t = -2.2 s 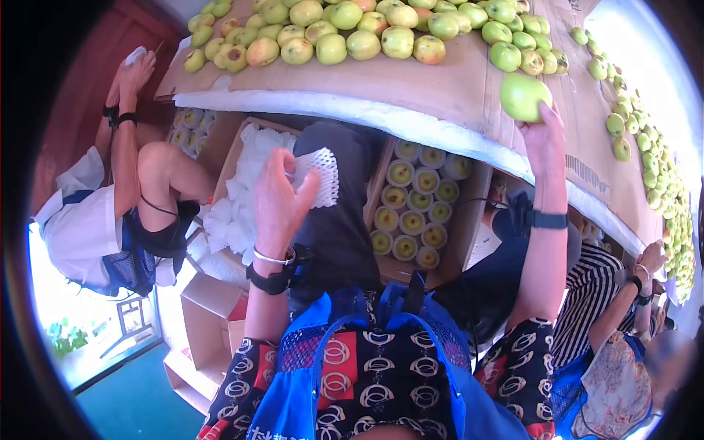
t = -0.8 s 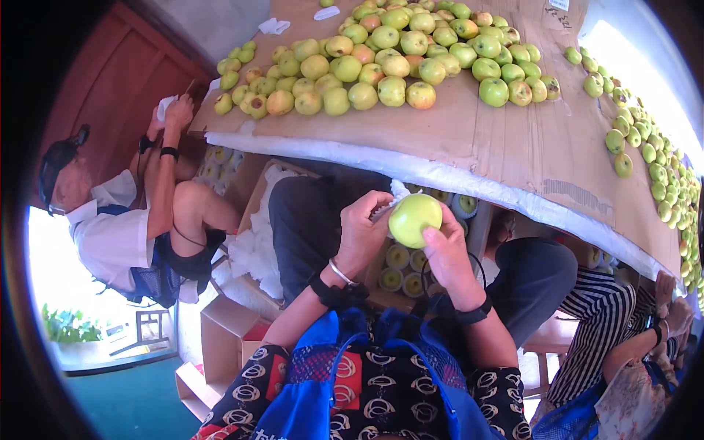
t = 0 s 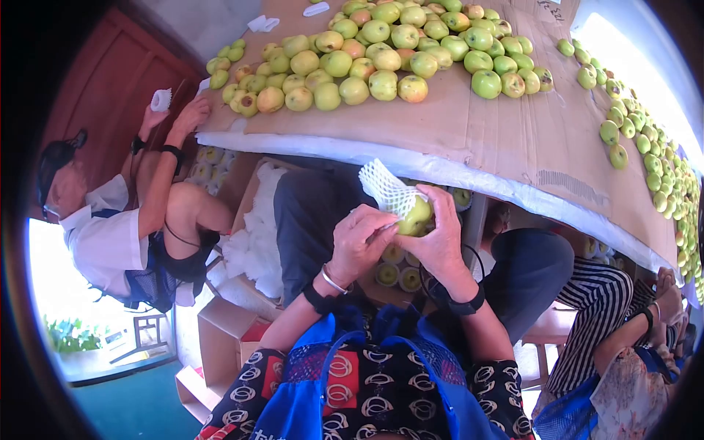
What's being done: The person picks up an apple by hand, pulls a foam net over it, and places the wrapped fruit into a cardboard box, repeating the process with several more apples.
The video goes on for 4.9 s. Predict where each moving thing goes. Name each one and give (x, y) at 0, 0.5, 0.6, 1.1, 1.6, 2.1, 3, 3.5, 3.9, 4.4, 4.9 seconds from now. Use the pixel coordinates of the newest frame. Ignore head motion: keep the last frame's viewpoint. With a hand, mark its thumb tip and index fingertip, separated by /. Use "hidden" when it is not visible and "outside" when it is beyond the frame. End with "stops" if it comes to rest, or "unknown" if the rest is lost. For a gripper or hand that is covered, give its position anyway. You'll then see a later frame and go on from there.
green apple: (412, 214) (400, 204) (387, 197) (379, 201) (367, 199) (389, 195) (387, 198) (385, 202) (371, 202) (363, 194) (389, 194)
white foam net: (387, 189) (387, 182) (379, 175) (378, 179) (372, 181) (387, 181) (378, 192) (381, 193) (370, 193) (362, 193) (389, 194)
left hand: (395, 227)/(392, 215) (401, 221)/(386, 193) (386, 215)/(370, 186) (378, 213)/(359, 185) (369, 209)/(350, 191) (375, 217)/(361, 177) (383, 229)/(379, 226) (392, 225)/(361, 179) (377, 220)/(348, 182) (366, 207)/(342, 183) (377, 222)/(360, 183)
right hand: (394, 237)/(423, 187) (396, 219)/(421, 179) (394, 218)/(409, 182) (406, 201)/(407, 194) (389, 218)/(394, 205) (397, 216)/(407, 182) (395, 212)/(399, 184) (387, 219)/(404, 193) (398, 211)/(401, 200) (379, 227)/(380, 215) (386, 222)/(406, 183)

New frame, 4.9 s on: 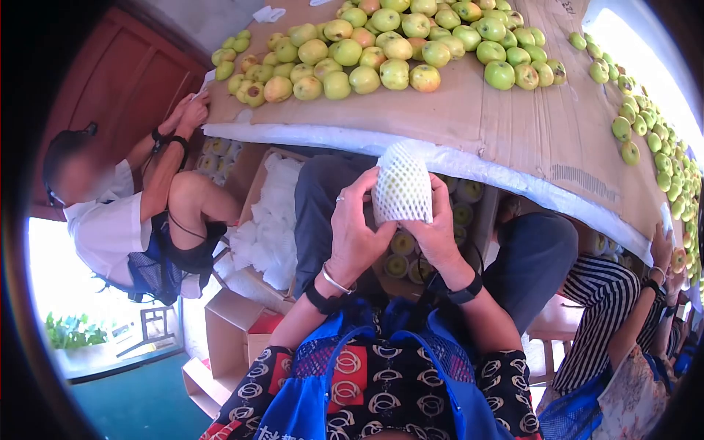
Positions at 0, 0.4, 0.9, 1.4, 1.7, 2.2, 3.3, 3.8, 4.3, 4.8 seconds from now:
green apple: (401, 186) (401, 186) (401, 187) (390, 209) (384, 220) (382, 210) (390, 218) (389, 226) (378, 218) (377, 213)
white foam net: (401, 186) (401, 189) (404, 193) (394, 215) (383, 222) (379, 210) (386, 218) (386, 226) (378, 224) (380, 215)
left hand: (390, 214)/(372, 174) (387, 213)/(385, 203) (403, 234)/(398, 220) (367, 180)/(392, 171) (362, 188)/(388, 189) (351, 185)/(382, 183) (384, 206)/(389, 200) (375, 203)/(394, 203) (355, 196)/(385, 187) (353, 193)/(378, 194)
right hand: (399, 214)/(419, 175) (398, 212)/(414, 178) (412, 204)/(416, 177) (400, 221)/(397, 203) (423, 212)/(425, 199) (390, 247)/(395, 228) (386, 231)/(396, 194) (390, 229)/(398, 201) (408, 214)/(402, 205) (394, 230)/(394, 210)

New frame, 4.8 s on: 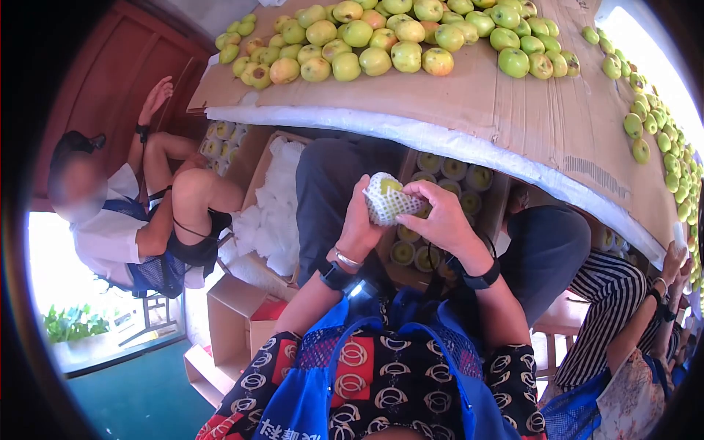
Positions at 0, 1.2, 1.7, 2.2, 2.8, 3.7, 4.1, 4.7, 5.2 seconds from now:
green apple: (388, 198) (422, 196) (422, 197) (417, 208) (407, 204) (474, 199) (477, 186) (478, 190) (475, 178)
white foam net: (391, 200) (422, 198) (423, 196) (417, 208) (407, 204) (474, 199) (477, 186) (478, 190) (475, 179)
left hand: (363, 177)/(388, 178) (379, 186)/(404, 174) (398, 186)/(412, 179) (391, 196)/(400, 192) (400, 205)/(397, 194) (322, 176)/(315, 156) (320, 171)/(318, 159) stops
right hand: (406, 217)/(407, 195) (402, 219)/(441, 169) (403, 227)/(445, 164) (407, 213)/(409, 199) (421, 215)/(415, 217) (471, 209)/(469, 217) (472, 200)/(475, 204) (465, 206)/(469, 206) (471, 210)/(468, 212)

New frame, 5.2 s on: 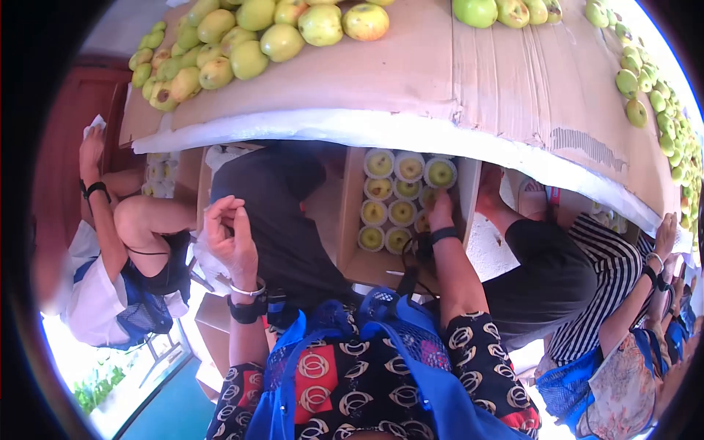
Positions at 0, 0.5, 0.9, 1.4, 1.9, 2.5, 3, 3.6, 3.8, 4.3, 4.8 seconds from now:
white foam net: hidden hidden hidden (206, 247) (324, 246) (331, 251) (311, 234) (356, 227) (349, 215) (425, 177) (311, 219)
left hand: (239, 209)/(231, 196) (262, 237)/(255, 222) (264, 249)/(255, 234) (199, 260)/(192, 251) (318, 258)/(309, 235) (335, 257)/(326, 246) (298, 246)/(283, 235) (351, 259)/(335, 235) (329, 229)/(314, 234) (353, 252)/(344, 213) (306, 232)/(303, 197)
right hand: (439, 182)/(437, 183) (352, 233)/(350, 231) (347, 241)/(344, 240) (363, 237)/(356, 228) (367, 261)/(355, 232) (343, 271)/(343, 238) (330, 255)/(331, 247) (379, 211)/(382, 196) (387, 220)/(385, 210) (444, 191)/(435, 173) (347, 254)/(336, 242)

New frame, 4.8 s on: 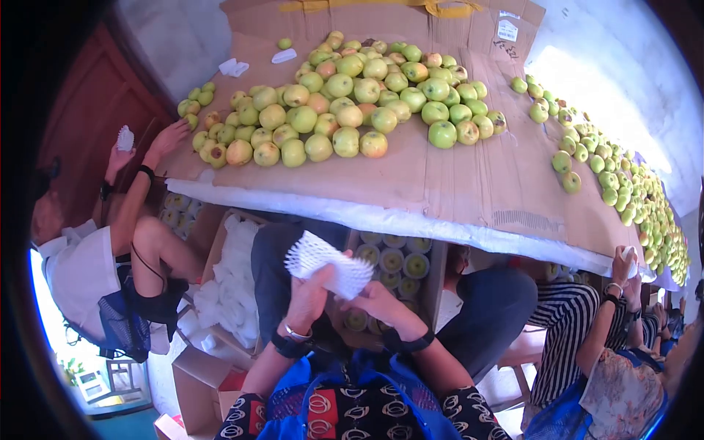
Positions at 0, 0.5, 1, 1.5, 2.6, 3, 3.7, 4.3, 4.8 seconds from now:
white foam net: (328, 265) (305, 228) (340, 256) (355, 282) (347, 300) (357, 260) (347, 252) (357, 248) (353, 252)
green apple: (442, 134) (441, 133) (429, 150) (414, 249) (376, 279) (383, 257) (367, 265) (375, 258) (357, 253)
left hand: (328, 266)/(329, 246) (307, 230)/(303, 220) (340, 259)/(330, 240) (352, 283)/(345, 265) (352, 306)/(357, 275) (336, 262)/(329, 250) (342, 263)/(341, 261) (352, 271)/(350, 269) (349, 267)/(335, 237)
right hand: (347, 298)/(339, 291) (435, 136)/(459, 121) (422, 152)/(435, 135) (435, 244)/(409, 237) (389, 278)/(369, 266) (377, 271)/(382, 246) (358, 285)/(371, 249) (358, 275)/(383, 244) (375, 259)/(375, 245)

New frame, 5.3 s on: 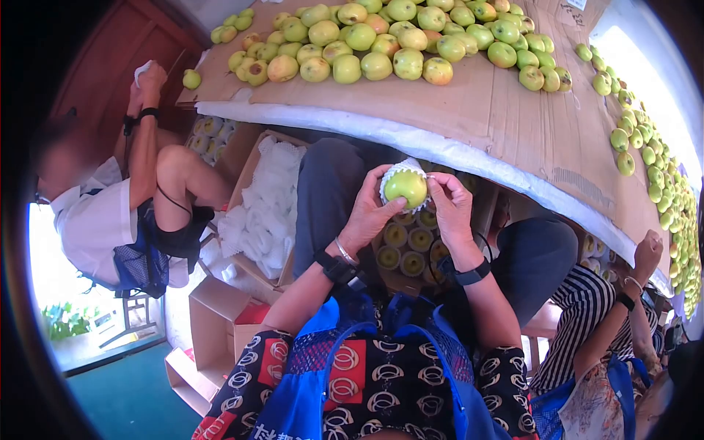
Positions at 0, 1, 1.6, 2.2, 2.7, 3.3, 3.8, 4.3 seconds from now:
white foam net: (405, 181) (407, 180) (406, 181) (420, 194) (398, 207) (407, 208) stops
green apple: (405, 189) (407, 191) (413, 190) (419, 191) (397, 206) stops
left hand: (405, 202)/(394, 165) (398, 197)/(393, 170) (407, 213)/(403, 205) (385, 187)/(375, 164) (377, 181)/(402, 176) stops
right hand: (430, 181)/(426, 178) (404, 209)/(425, 177) (405, 213)/(433, 174) (427, 198)/(431, 169) (431, 205)/(447, 173) (426, 209)/(428, 199) (407, 217)/(415, 193) (405, 213)/(424, 187)

